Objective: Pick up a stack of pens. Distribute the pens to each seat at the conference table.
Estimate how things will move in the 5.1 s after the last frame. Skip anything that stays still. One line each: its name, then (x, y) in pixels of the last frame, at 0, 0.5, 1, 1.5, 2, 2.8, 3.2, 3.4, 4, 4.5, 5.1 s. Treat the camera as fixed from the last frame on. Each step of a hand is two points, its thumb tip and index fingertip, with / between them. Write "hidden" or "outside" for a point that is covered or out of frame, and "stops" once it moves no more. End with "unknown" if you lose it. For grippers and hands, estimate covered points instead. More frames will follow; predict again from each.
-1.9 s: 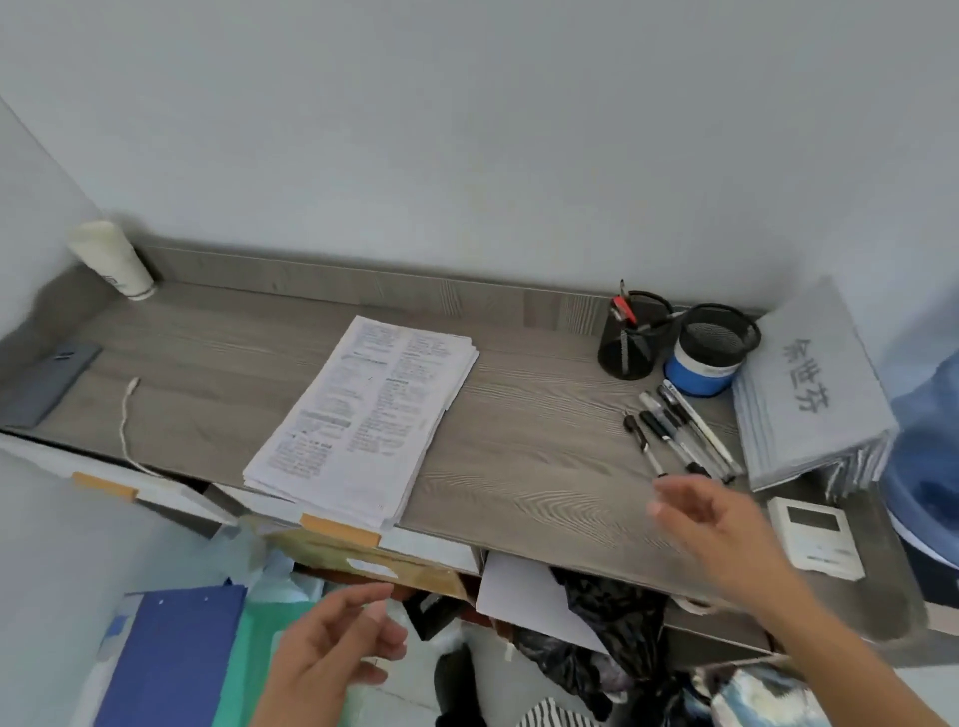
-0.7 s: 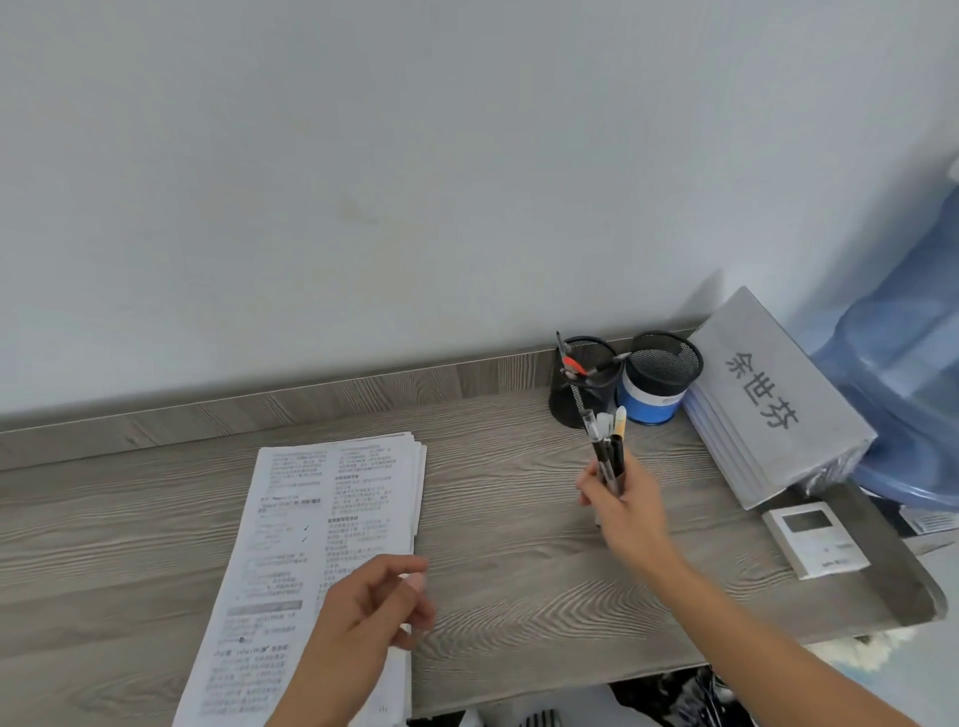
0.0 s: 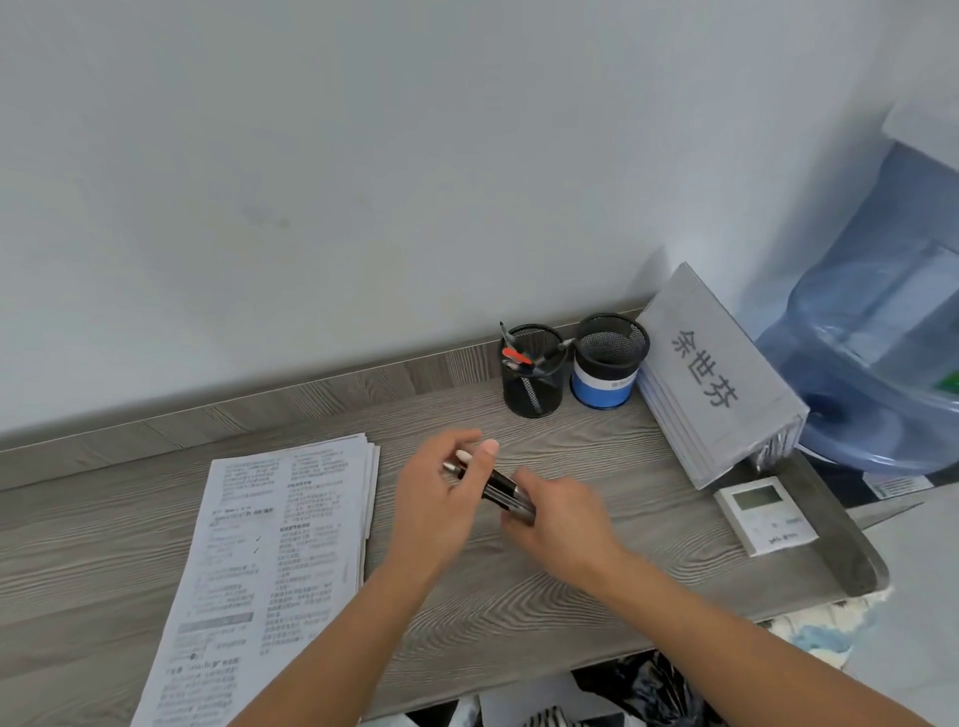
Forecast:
bunch of pens: (494, 486) (458, 484) (396, 518) (323, 587) outside hidden hidden hidden hidden hidden hidden
left hand: (490, 439)/(491, 434) (461, 449)/(452, 463) (396, 460)/(357, 433) (277, 499)/(278, 502) outside unknown
right hand: (501, 509)/(509, 496) (468, 514)/(476, 494) (432, 576)/(446, 560) (385, 523)/(360, 563) outside unknown

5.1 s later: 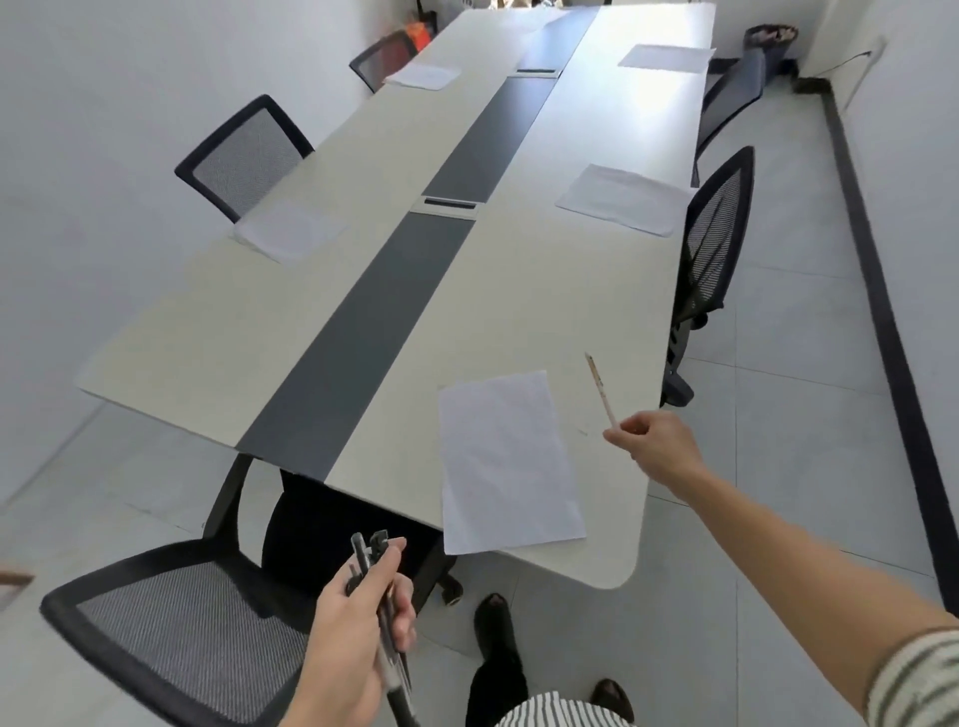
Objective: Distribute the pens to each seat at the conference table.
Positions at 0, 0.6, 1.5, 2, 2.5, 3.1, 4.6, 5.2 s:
bunch of pens: (382, 622) (381, 453) outside outside (944, 194) (851, 139) (709, 91) (782, 31)
white pen with yellowish cap: (604, 396) (573, 410) (840, 391) hidden hidden hidden hidden hidden
pen with black cap and black grip: hidden hidden (855, 488) outside outside (847, 168) (635, 167) (632, 169)
left hand: (398, 548)/(407, 545) (403, 403)/(413, 414) outside outside outside (835, 119)/(838, 125) (679, 77)/(686, 87) (785, 6)/(773, 25)
right hand: (605, 429)/(616, 439) (592, 450)/(609, 453) outside outside outside (934, 110)/(932, 120) (679, 112)/(679, 120) (793, 50)/(792, 55)

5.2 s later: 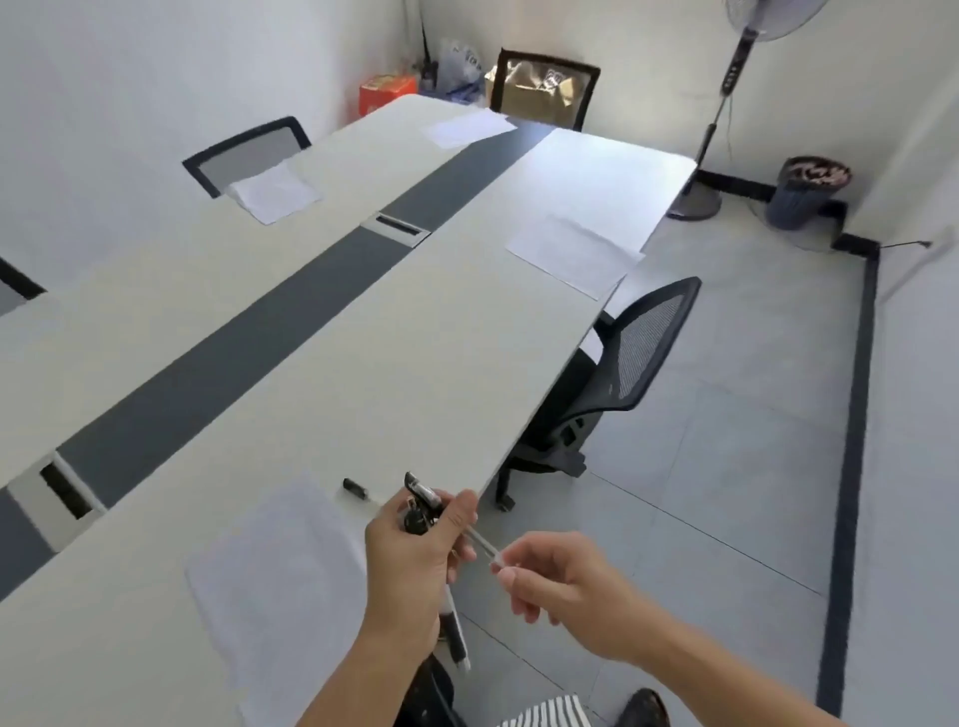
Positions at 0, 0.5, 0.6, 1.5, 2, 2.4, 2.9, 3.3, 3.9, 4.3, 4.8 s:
bunch of pens: (435, 570) (717, 516) (738, 497) (745, 232) (744, 193) (675, 210) (623, 218) (675, 148) (786, 108) (758, 101) (713, 42)
slim clear pen with black grip: (454, 522) (880, 475) (911, 470) (848, 232) (724, 181) (618, 187) (605, 221) stops
white pen with black grip and clear cap: hidden hidden hidden hidden hidden (670, 231) (628, 229) (684, 152) (841, 103) (834, 82) (769, 40)
left hand: (474, 492)/(460, 506) (735, 453)/(736, 464) (755, 437)/(755, 448) (742, 203)/(749, 208) (705, 166)/(718, 178) (635, 186)/(647, 196) (608, 207)/(615, 214) (671, 131)/(675, 136) (781, 90)/(786, 103) (761, 89)/(764, 97) (717, 31)/(715, 39)
right hand: (502, 573)/(497, 583) (930, 535)/(911, 542) (958, 528)/(937, 533) (879, 255)/(869, 258) (752, 183)/(756, 191) (641, 187)/(648, 194) (628, 215)/(625, 215) (707, 136)/(703, 149) (861, 106)/(869, 111) (851, 85)/(853, 92) (782, 41)/(785, 48)

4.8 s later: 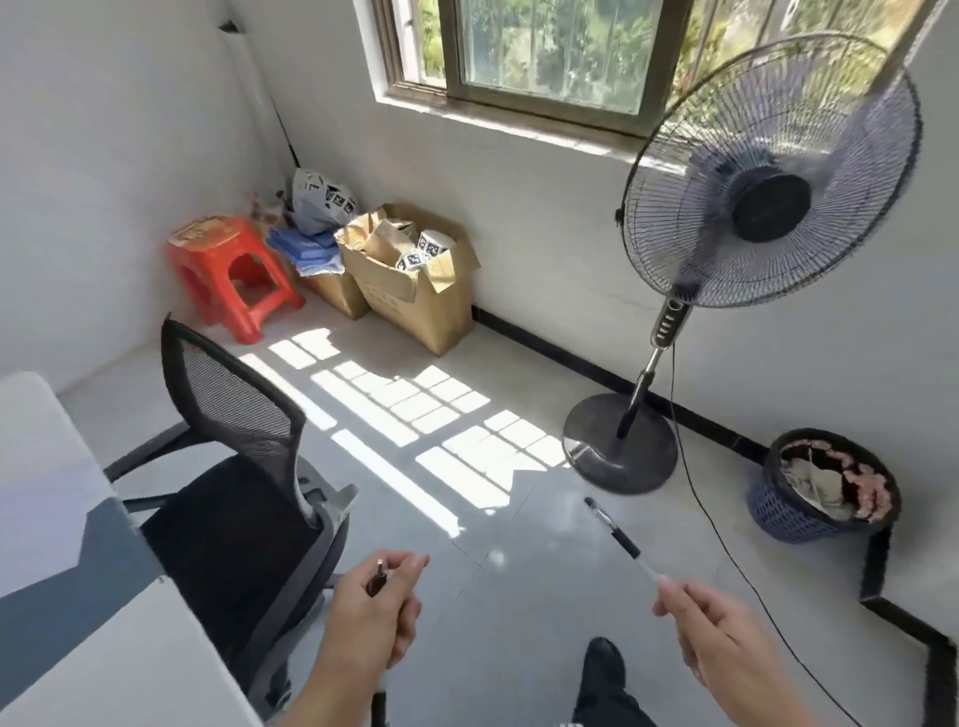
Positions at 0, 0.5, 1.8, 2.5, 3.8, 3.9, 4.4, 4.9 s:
bunch of pens: (378, 637) (361, 436) (102, 420) (137, 397) hidden hidden hidden hidden
white pen with black grip and clear cap: (625, 543) (488, 313) (10, 400) (11, 481) stops
black and clear retractable pen: hidden hidden (116, 429) (162, 408) (112, 230) (114, 229) (21, 203) outside
white pen with grey grip: hidden hidden hidden hidden (108, 250) (100, 254) outside outside
left hand: (424, 556)/(425, 571) (368, 391)/(379, 398) (16, 448)/(77, 422) (88, 424)/(114, 412) (72, 243)/(85, 246) (70, 252)/(74, 250) outside outside
right hand: (656, 587)/(659, 631) (513, 318)/(524, 339) (33, 374)/(51, 379) (35, 453)/(33, 456) (138, 215)/(138, 220) (138, 213)/(135, 220) (36, 198)/(48, 207) outside

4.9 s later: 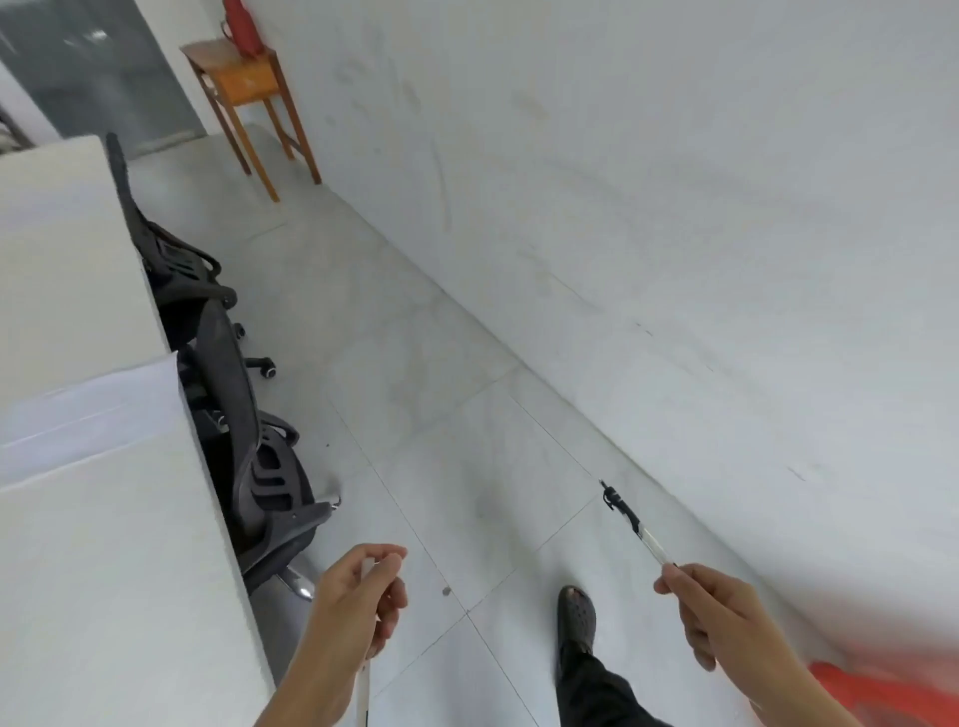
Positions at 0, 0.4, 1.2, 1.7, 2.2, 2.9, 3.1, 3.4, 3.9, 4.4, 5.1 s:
black and clear retractable pen: (641, 532) (508, 314) (275, 258) (160, 255) (93, 354) (109, 373) (109, 373) (109, 373) hidden hidden hidden
white pen with grey grip: (364, 652) (362, 471) (168, 357) (137, 307) (138, 342) (87, 290) (92, 230) (167, 176) (240, 123) (198, 88) (115, 105)
left hand: (400, 559)/(411, 559) (361, 412)/(372, 409) (152, 325)/(164, 322) (103, 296)/(112, 293) (90, 352)/(98, 346) (14, 299)/(41, 296) (52, 230)/(71, 229) (146, 178)/(156, 177) (183, 146)/(188, 146) (137, 104)/(142, 103) (90, 104)/(92, 103)
right hand: (665, 575)/(657, 604) (530, 326)/(535, 349) (298, 260)/(302, 268) (181, 244)/(188, 250) (110, 339)/(113, 346) (118, 276)/(121, 279) (134, 221)/(142, 232) (183, 170)/(188, 174) (253, 123)/(253, 128) (209, 90)/(208, 95) (127, 99)/(137, 105)

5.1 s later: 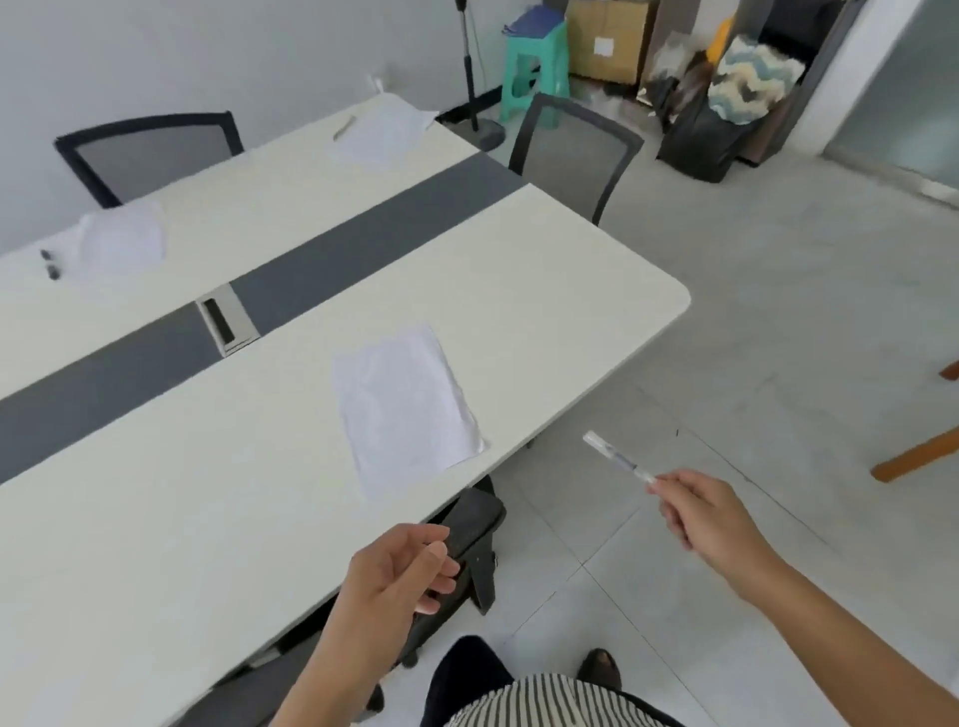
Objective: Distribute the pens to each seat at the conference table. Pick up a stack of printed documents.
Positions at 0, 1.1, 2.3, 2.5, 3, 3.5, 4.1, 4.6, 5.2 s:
white pen with grey grip: (622, 460) (465, 381) hidden hidden hidden hidden hidden hidden hidden
left hand: (432, 550)/(450, 543) (312, 475)/(321, 474) (826, 395)/(843, 395) (842, 312)/(861, 311) (832, 173)/(843, 173) (799, 63)/(803, 63) outside outside outside
right hand: (657, 486)/(658, 510) (485, 403)/(495, 397) outside outside outside (917, 43)/(913, 41) outside outside outside

